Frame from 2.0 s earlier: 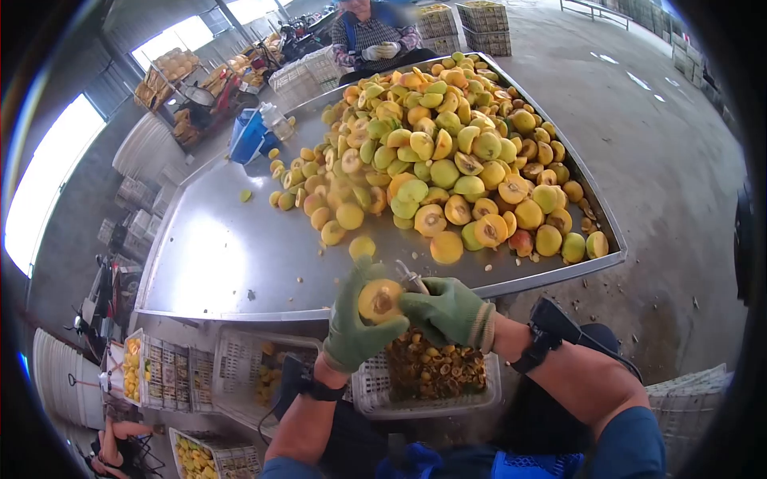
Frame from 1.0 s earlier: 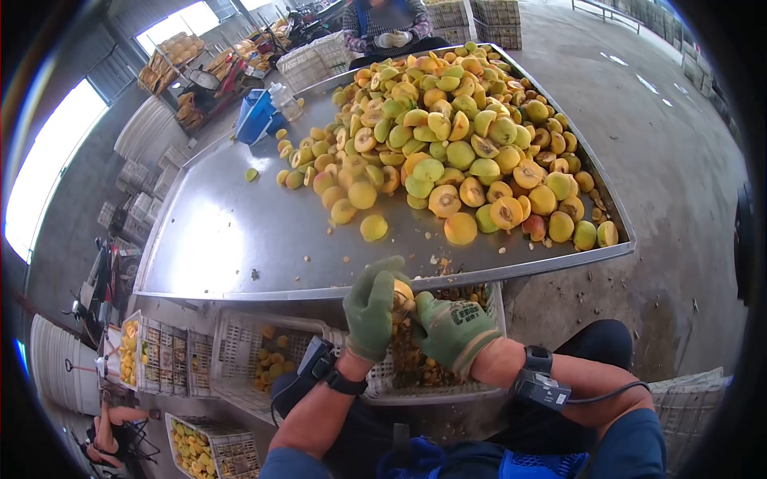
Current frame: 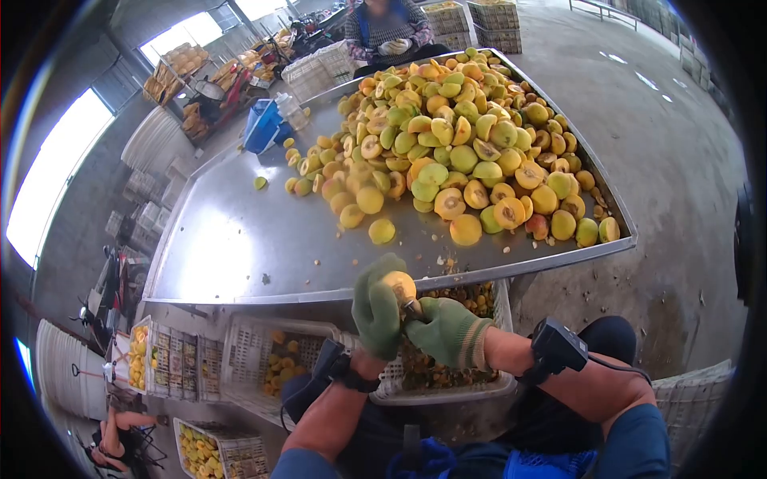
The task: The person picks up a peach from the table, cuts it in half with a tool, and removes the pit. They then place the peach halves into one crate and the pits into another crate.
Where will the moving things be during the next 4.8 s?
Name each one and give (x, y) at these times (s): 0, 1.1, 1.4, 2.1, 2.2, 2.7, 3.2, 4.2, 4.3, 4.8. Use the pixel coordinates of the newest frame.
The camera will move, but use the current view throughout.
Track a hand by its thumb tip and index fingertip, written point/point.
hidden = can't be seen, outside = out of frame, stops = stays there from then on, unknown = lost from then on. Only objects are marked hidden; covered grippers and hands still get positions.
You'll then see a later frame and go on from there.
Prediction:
metal pitting tool: (412, 311) (416, 308) (416, 316) (424, 332) (446, 346) (455, 333) (464, 267) (409, 289) (412, 291) (413, 305)
yellow peach half: (399, 290) (411, 290) (407, 292) (393, 328) hidden hidden hidden hidden hidden hidden
yellow-green peach half: (382, 231) (382, 231) (382, 231) (382, 231) (382, 231) (382, 231) (386, 246) (392, 282) (400, 281) (402, 281)
left hand: (378, 280)/(389, 265) (395, 273)/(416, 260) (387, 284)/(410, 261) (380, 297)/(387, 295) (329, 315)/(326, 312) (362, 257)/(345, 237) (377, 238)/(393, 231) (383, 272)/(397, 257) stops
right hand: (404, 330)/(403, 328) (410, 335)/(410, 349) (423, 332)/(421, 347) (431, 359)/(425, 370) (435, 356)/(451, 358) (451, 350)/(455, 331) (455, 279)/(474, 280) (407, 302)/(419, 293) (408, 304)/(420, 294) (408, 315)/(414, 308)

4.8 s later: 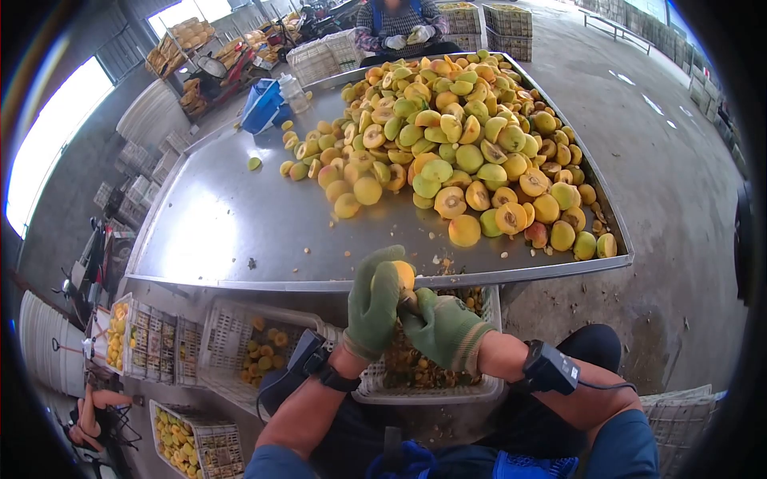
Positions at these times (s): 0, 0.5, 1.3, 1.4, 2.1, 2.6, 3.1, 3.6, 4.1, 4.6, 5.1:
metal pitting tool: (410, 304) (411, 310) (413, 321) (412, 326) (423, 335) (413, 338) (435, 350) (433, 350) (430, 292) (428, 287) (438, 275)
yellow-green peach half: (401, 279) (404, 290) (407, 299) (408, 301) (417, 310) (411, 304) hidden hidden hidden hidden hidden
orange-yellow peach half: (346, 205) (346, 205) (346, 205) (346, 205) (346, 205) (346, 205) (346, 205) (335, 191) (342, 228) (397, 275) (395, 279)
left hand: (385, 269)/(398, 256) (391, 277)/(413, 265) (397, 292)/(416, 263) (392, 293)/(413, 263) (384, 298)/(417, 274) (373, 282)/(415, 276) (290, 315)/(284, 309) (362, 208)/(347, 184) (336, 232)/(340, 214) (404, 284)/(407, 258) (377, 260)/(406, 257)
right hand: (404, 314)/(410, 308) (408, 330)/(410, 328) (420, 338)/(422, 360) (420, 338)/(425, 360) (433, 339)/(441, 363) (410, 363)/(407, 370) (435, 349)/(460, 354) (428, 356)/(447, 355) (420, 304)/(432, 301) (421, 297)/(437, 294) (432, 286)/(441, 278)

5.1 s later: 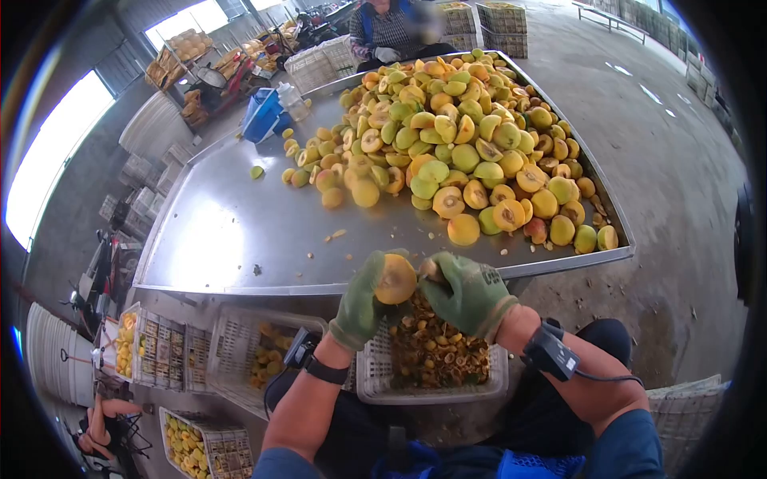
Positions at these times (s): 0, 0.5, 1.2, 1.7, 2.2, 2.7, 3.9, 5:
metal pitting tool: (434, 273) (419, 304) (419, 302) (417, 308) (423, 302) (415, 305) (422, 296) (422, 298)
orange-yellow peach half: (393, 279) (404, 297) (410, 291) (411, 294) (412, 300) (408, 293) (420, 277) (418, 277)
left hand: (374, 260)/(403, 257) (387, 281)/(408, 274) (387, 271)/(403, 263) (391, 279)/(401, 268) (392, 279)/(407, 271) (382, 275)/(399, 267) (398, 269)/(411, 259) (389, 270)/(406, 254)
right hand: (428, 283)/(437, 276) (417, 318)/(427, 309) (417, 319)/(427, 308) (405, 321)/(409, 318) (422, 318)/(431, 308) (414, 320)/(416, 315) (414, 310)/(420, 303) (415, 312)/(417, 313)

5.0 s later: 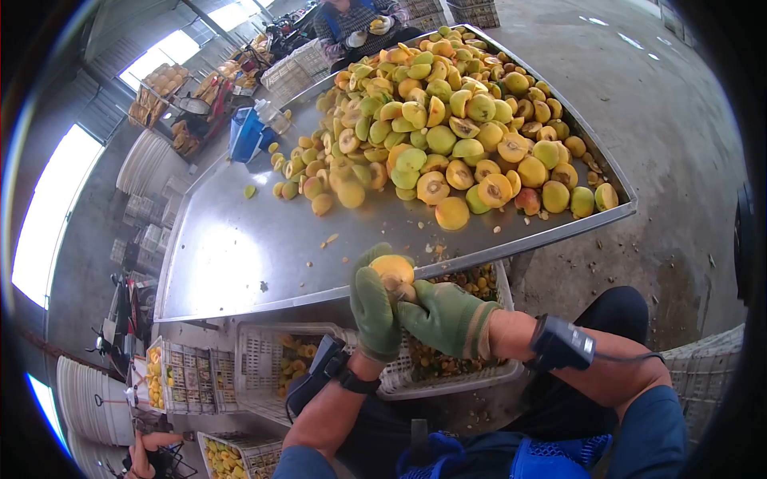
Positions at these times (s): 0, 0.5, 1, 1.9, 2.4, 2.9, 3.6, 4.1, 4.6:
metal pitting tool: (406, 293) (401, 298) (402, 303) (402, 305) (403, 307) (396, 307) (393, 306) (392, 310) (408, 340)
orange-yellow peach half: (392, 275) (381, 276) (387, 294) (387, 287) (389, 288) (381, 285) (381, 284) (388, 286) (349, 277)
left hand: (364, 273)/(383, 252) (356, 279)/(365, 250) (360, 272)/(386, 262) (356, 274)/(377, 262) (357, 274)/(380, 263) (353, 280)/(367, 257) (358, 293)/(369, 260) (345, 275)/(385, 255) (304, 258)/(353, 246)
right hand: (400, 309)/(405, 309) (388, 313)/(390, 319) (399, 317)/(416, 305) (391, 321)/(391, 316) (390, 318)/(398, 333) (388, 315)/(404, 344) (392, 314)/(408, 348) (393, 315)/(407, 347) (414, 357)/(433, 374)

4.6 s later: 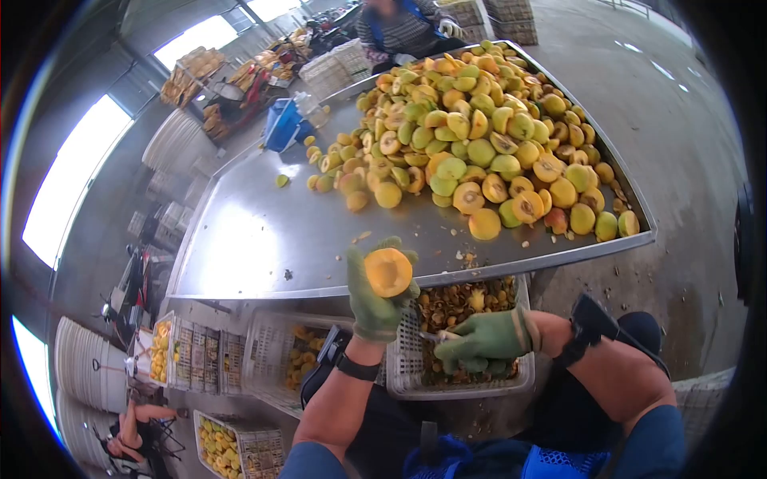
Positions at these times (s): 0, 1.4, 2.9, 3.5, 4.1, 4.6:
metal pitting tool: (439, 338) (469, 227) (449, 217) (441, 237) (436, 280) (448, 287)
large yellow peach half: (388, 194) (444, 236) (392, 256) (421, 273) (410, 264) (427, 278)
left hand: (348, 249)/(395, 243) (461, 254)/(438, 211) (375, 247)/(407, 232) (410, 250)/(420, 225) (379, 249)/(418, 238) (441, 296)/(439, 258)
right hand: (444, 354)/(457, 373) (445, 229)/(452, 247) (428, 230)/(432, 229) (422, 243)/(424, 260) (426, 291)/(440, 283) (448, 297)/(460, 283)

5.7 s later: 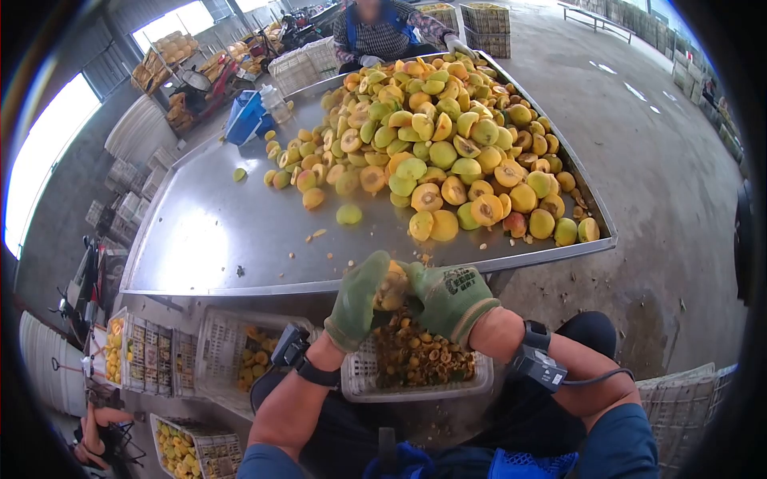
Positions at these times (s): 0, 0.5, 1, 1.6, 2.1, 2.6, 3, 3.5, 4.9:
metal pitting tool: (407, 287) (402, 290) (400, 290) (408, 296) (415, 299) (418, 302) (417, 300) (419, 299) (413, 303)
large yellow peach half: (392, 285) (392, 288) (393, 283) (388, 279) (399, 281) (403, 284) (409, 283) (410, 289) (388, 283)
left hand: (403, 304)/(396, 265) (393, 285)/(391, 266) (380, 260)/(396, 269) (380, 270)/(398, 251) (392, 277)/(402, 259) (397, 282)/(406, 262) (401, 267)/(421, 273) (393, 262)/(421, 264) (392, 278)/(399, 263)
right hand: (411, 300)/(414, 278) (407, 301)/(410, 283) (404, 311)/(405, 293) (404, 318)/(406, 328) (414, 328)/(411, 333) (420, 327)/(418, 326) (423, 321)/(423, 316) (420, 318)/(416, 316) (403, 326)/(401, 329)

